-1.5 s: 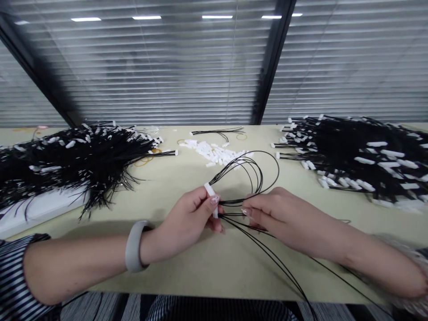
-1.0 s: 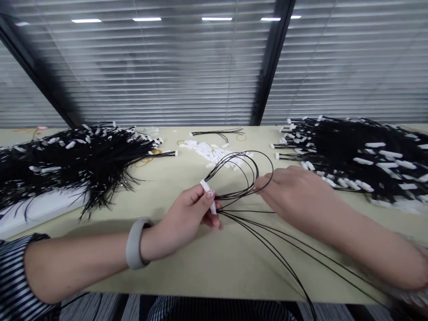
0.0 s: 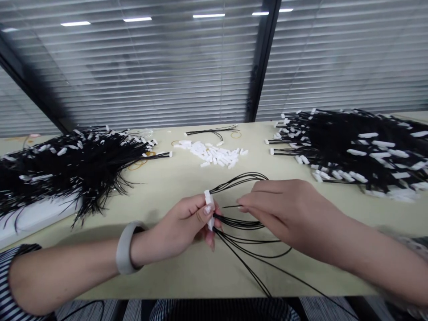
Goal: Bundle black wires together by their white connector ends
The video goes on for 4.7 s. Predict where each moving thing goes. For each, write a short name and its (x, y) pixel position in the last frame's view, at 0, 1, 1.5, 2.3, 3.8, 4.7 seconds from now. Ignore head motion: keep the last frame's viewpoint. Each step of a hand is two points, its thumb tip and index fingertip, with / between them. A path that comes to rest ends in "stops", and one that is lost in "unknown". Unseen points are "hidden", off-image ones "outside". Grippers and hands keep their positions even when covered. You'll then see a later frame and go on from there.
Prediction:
black wire harness with white connectors: (231, 221) (230, 224) (231, 224) (220, 192) (227, 214) (229, 218)
left hand: (214, 207)/(218, 220) (222, 209)/(221, 223) (223, 206)/(222, 222) (204, 186)/(207, 198) (213, 198)/(217, 212) (214, 203)/(217, 218)
right hand: (250, 203)/(251, 214) (244, 210)/(237, 209) (239, 212)/(232, 209) (252, 212)/(260, 220) (248, 194)/(246, 204) (242, 197)/(253, 213)

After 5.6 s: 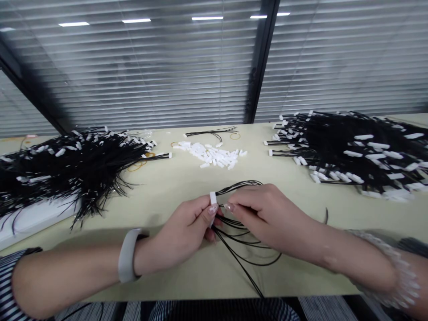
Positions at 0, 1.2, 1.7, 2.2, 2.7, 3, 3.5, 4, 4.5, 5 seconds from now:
black wire harness with white connectors: (231, 222) (216, 189) (215, 186) (218, 194) (223, 207) (223, 208) (224, 210) (227, 215) stops
left hand: (219, 207)/(220, 221) (196, 182)/(200, 191) (195, 183)/(199, 191) (201, 184)/(206, 195) (207, 191)/(210, 203) (207, 193)/(211, 205) (209, 193)/(213, 206) (212, 197)/(216, 210) stops
right hand: (232, 207)/(243, 222) (252, 218)/(256, 220) (251, 236)/(242, 240) (311, 167)/(292, 162) (246, 190)/(250, 202) (249, 184)/(250, 197) (246, 192)/(245, 202) (241, 198)/(239, 207) stops

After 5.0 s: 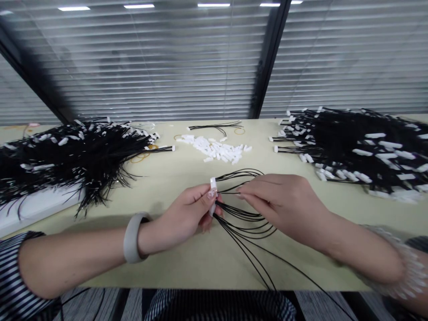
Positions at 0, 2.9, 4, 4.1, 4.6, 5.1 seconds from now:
black wire harness with white connectors: (231, 209) (232, 211) (233, 212) (230, 205) (226, 192) (223, 188)
left hand: (218, 191)/(220, 205) (218, 190)/(220, 207) (222, 192)/(220, 210) (217, 187)/(218, 203) (208, 180)/(212, 194) (207, 178)/(211, 189)

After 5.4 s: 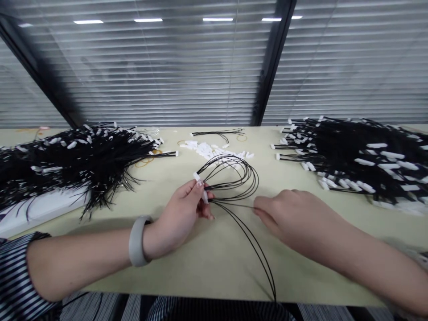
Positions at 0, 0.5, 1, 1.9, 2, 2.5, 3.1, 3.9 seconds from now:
black wire harness with white connectors: (223, 187) (227, 193) (235, 212) (236, 214) (236, 214) (237, 214) (238, 221) (233, 211)
left hand: (204, 181)/(209, 192) (211, 185)/(215, 197) (220, 195)/(223, 208) (222, 198)/(225, 212) (223, 198)/(225, 213) (222, 197)/(225, 211) (227, 203)/(225, 220) (219, 194)/(220, 208)
right hand: (265, 207)/(268, 213) (339, 152)/(337, 126) (262, 194)/(264, 207) (259, 196)/(272, 213) (258, 195)/(270, 212) (259, 198)/(267, 214) (243, 207)/(253, 223) (250, 201)/(243, 200)

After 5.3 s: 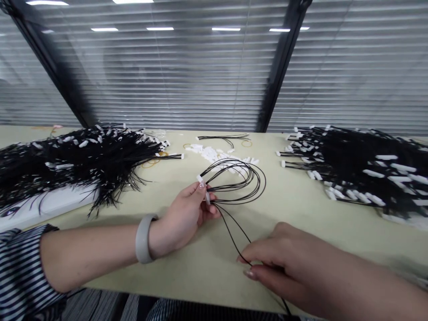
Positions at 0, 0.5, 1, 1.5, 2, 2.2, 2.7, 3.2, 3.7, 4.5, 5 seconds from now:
black wire harness with white connectors: (226, 187) (228, 187) (224, 174) (224, 182) (232, 197) (236, 207) (239, 211) (243, 225) (243, 226) (243, 227) (245, 217)
left hand: (207, 182)/(210, 192) (208, 179)/(212, 192) (205, 172)/(208, 182) (208, 178)/(210, 190) (216, 185)/(219, 196) (220, 189)/(223, 202) (222, 192)/(225, 205) (231, 200)/(231, 219) (232, 201)/(232, 220) (231, 200)/(231, 221) (226, 193)/(230, 208)
right hand: (256, 273)/(272, 287) (253, 277)/(264, 288) (247, 249)/(233, 229) (305, 155)/(275, 159) (374, 168)/(320, 193) (265, 216)/(274, 243) (274, 197)/(266, 200) (253, 208)/(251, 217) (251, 210)/(247, 217) (251, 213)/(256, 223) (289, 200)/(287, 214)

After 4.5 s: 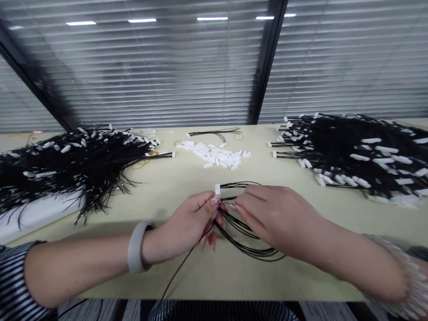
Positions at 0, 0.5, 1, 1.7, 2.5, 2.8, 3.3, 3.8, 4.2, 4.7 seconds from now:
black wire harness with white connectors: (234, 221) (236, 211) (235, 221) stops
left hand: (221, 196)/(222, 216) (216, 189)/(221, 204) (222, 193)/(225, 212) (224, 197)/(223, 217) (224, 197)/(222, 218) (224, 197)/(223, 216) (223, 196)/(221, 219) (225, 196)/(221, 219) stops
right hand: (242, 207)/(247, 216) (277, 191)/(276, 204) (255, 210)/(249, 218) (251, 210)/(252, 222) (246, 212)/(253, 223) (248, 210)/(254, 223) (244, 214)/(252, 224) (243, 213)/(250, 223) (240, 214)/(248, 224) (241, 213)/(245, 223)

